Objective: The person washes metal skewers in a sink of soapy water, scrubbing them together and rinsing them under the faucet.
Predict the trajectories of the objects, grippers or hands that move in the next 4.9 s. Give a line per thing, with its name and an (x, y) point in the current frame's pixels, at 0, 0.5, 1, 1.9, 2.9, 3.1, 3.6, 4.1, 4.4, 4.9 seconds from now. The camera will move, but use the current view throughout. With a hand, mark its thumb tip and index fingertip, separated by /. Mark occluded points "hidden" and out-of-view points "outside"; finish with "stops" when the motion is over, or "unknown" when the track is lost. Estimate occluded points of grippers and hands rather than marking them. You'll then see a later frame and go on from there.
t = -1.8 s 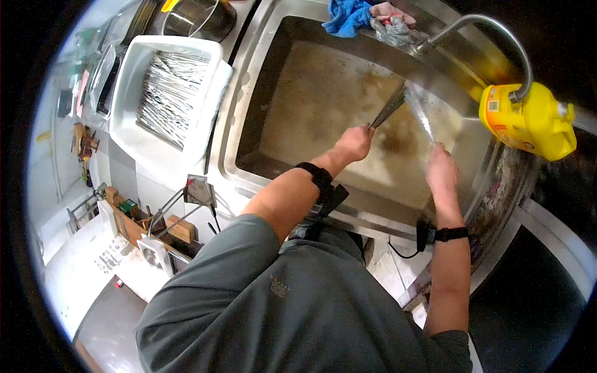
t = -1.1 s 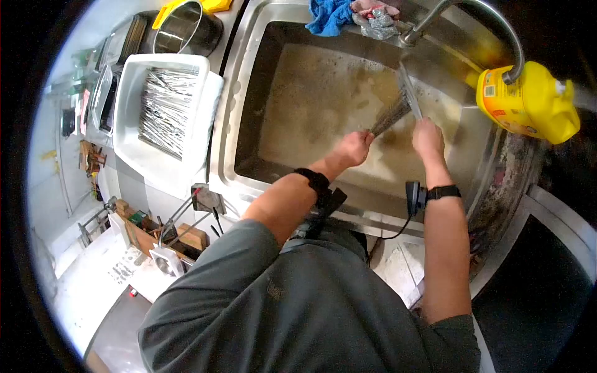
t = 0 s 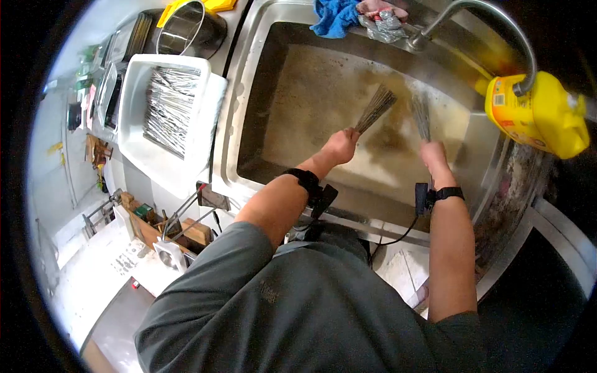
bundle of metal skewers: (368, 117) (380, 133) (372, 119) (366, 117) (366, 114) (369, 115) (374, 119) (376, 119) (376, 117) (383, 115)
bundle of shiny metal skewers: (424, 129) (423, 117) (404, 131) (427, 121) (393, 141) (398, 128) (423, 131) (401, 127) (414, 120) (427, 117)
left hand: (357, 132)/(353, 133) (363, 147)/(357, 148) (361, 131)/(359, 131) (361, 130)/(361, 139) (360, 123)/(361, 131) (364, 126)/(363, 133) (373, 121)/(373, 127) (380, 125)/(377, 131) stops
right hand: (422, 134)/(421, 142) (420, 133)/(418, 136) (419, 161)/(421, 154) (431, 140)/(433, 145) (416, 168)/(419, 168) (414, 153)/(415, 154) (426, 144)/(426, 147) (417, 144)/(419, 144) (425, 134)/(426, 137) (435, 138)/(436, 141)

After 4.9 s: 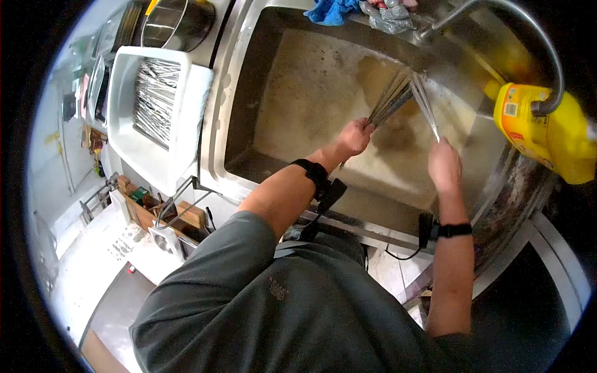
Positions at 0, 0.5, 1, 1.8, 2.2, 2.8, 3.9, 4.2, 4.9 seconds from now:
bundle of metal skewers: (382, 111) (369, 110) (379, 141) (349, 112) (364, 117) (291, 106) (124, 137) (130, 140) hidden
bundle of shiny metal skewers: (430, 117) (436, 128) (432, 127) (423, 146) (383, 110) (355, 102) (121, 125) (127, 120) hidden
left hand: (374, 124)/(370, 128) (355, 124)/(349, 127) (357, 155)/(346, 156) (351, 131)/(348, 137) (371, 144)/(365, 146) (291, 143)/(290, 140) (136, 149)/(143, 144) (135, 143)/(140, 140) (146, 137)/(146, 118)
right hand: (436, 141)/(437, 145) (436, 143)/(433, 149) (430, 151)/(430, 151) (422, 163)/(425, 160) (378, 123)/(376, 135) (378, 143)/(387, 139) (133, 137)/(137, 137) (134, 127)/(136, 126) (177, 126)/(185, 112)

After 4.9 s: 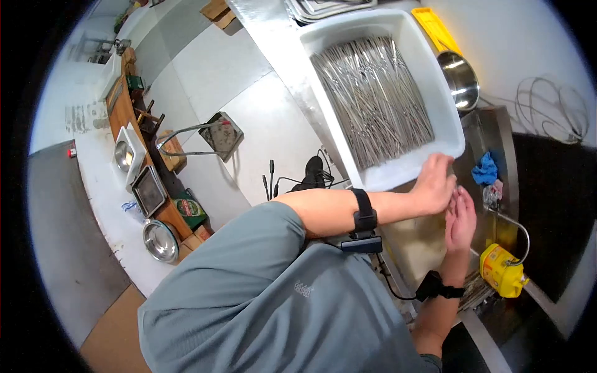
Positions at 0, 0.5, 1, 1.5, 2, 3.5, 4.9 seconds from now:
thick bundle of metal skewers: hidden hidden hidden hidden hidden (434, 198) (436, 223)
left hand: (449, 177)/(446, 157) (431, 202)/(424, 195) (429, 203)/(420, 200) (428, 205)/(419, 203) (427, 206)/(418, 204) (428, 211)/(420, 212) (444, 222)/(441, 223)
right hand: (459, 195)/(456, 185) (429, 211)/(437, 206) (433, 195)/(442, 187) (426, 203)/(432, 194) (421, 199)/(425, 190) (431, 207)/(430, 207) (442, 219)/(439, 216)

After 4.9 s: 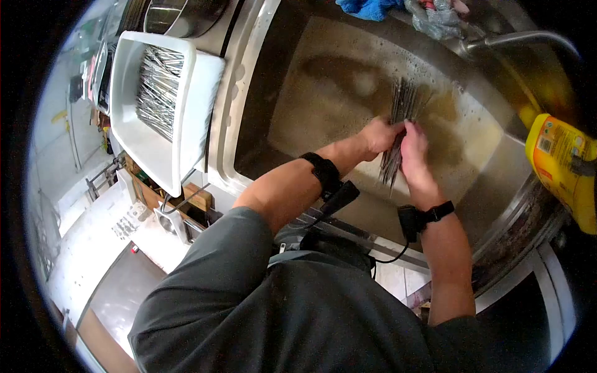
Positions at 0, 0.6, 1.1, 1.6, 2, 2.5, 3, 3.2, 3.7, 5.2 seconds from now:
thick bundle of metal skewers: (396, 131) (398, 122) (391, 126) (379, 121) (382, 125) (383, 127) (393, 126) (388, 125) (388, 121) (389, 130)
bundle of shiny metal skewers: hidden hidden (403, 119) (407, 131) (412, 140) (425, 145) (423, 145) (425, 143) (446, 153) (431, 138)
left hand: (403, 123)/(404, 126) (403, 125)/(406, 125) (395, 123)/(396, 124) (392, 124)/(392, 126) (393, 126)/(392, 129) (396, 122)/(394, 130) (402, 132)/(397, 135) (400, 131)/(395, 136) (386, 140)/(386, 137) (397, 132)/(400, 133)
right hand: (405, 118)/(404, 114) (407, 112)/(401, 111) (400, 117)/(397, 114) (401, 121)/(398, 122) (411, 128)/(411, 128) (421, 132)/(422, 134) (423, 132)/(422, 138) (420, 137)/(420, 144) (438, 170)/(441, 176) (436, 156)/(440, 161)

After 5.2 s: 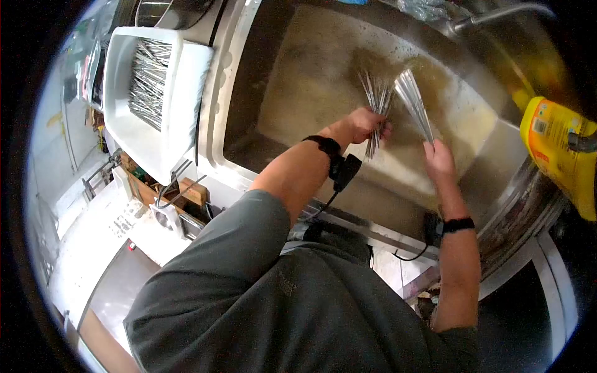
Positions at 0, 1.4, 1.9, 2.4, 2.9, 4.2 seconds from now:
thick bundle of metal skewers: (378, 114) (380, 117) (388, 118) (389, 115) (389, 112) (358, 124)
bundle of shiny metal skewers: (421, 121) (446, 123) (443, 103) (437, 103) (437, 106) (428, 121)
left hand: (386, 115)/(388, 116) (387, 125)/(388, 129) (392, 141)/(387, 139) (396, 127)/(395, 132) (396, 130)/(391, 135) (347, 146)/(337, 150)
right hand: (426, 139)/(431, 144) (455, 143)/(458, 135) (449, 119)/(451, 115) (442, 118)/(444, 115) (448, 118)/(450, 115) (425, 127)/(424, 127)

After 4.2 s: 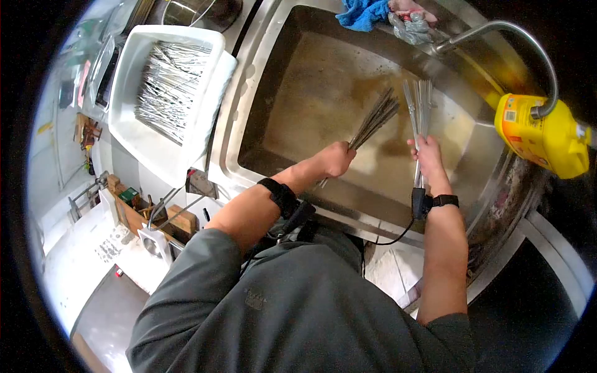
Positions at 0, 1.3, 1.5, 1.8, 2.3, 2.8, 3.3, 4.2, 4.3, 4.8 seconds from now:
thick bundle of metal skewers: (364, 132) (384, 136) (384, 124) (368, 109) (371, 121) (374, 122) (364, 123) (387, 130) (389, 122) (366, 115)
bundle of shiny metal skewers: (419, 129) (417, 127) (416, 136) (423, 140) (414, 130) (415, 130) (411, 132) (410, 123) (407, 123) (421, 134)
left hand: (356, 152)/(346, 156) (358, 157)/(358, 154) (363, 146)/(361, 144) (351, 132)/(352, 130) (374, 137)/(372, 137) (376, 138)/(373, 136) (353, 142)/(348, 141) (367, 147)/(365, 144) (368, 139)/(367, 135) (362, 137)/(355, 138)
right hand: (417, 133)/(416, 134) (415, 135)/(415, 141) (414, 141)/(415, 146) (421, 149)/(422, 151) (413, 140)/(409, 144) (415, 136)/(411, 140) (412, 130)/(412, 133) (411, 130)/(416, 133) (409, 132)/(414, 134) (421, 139)/(424, 141)

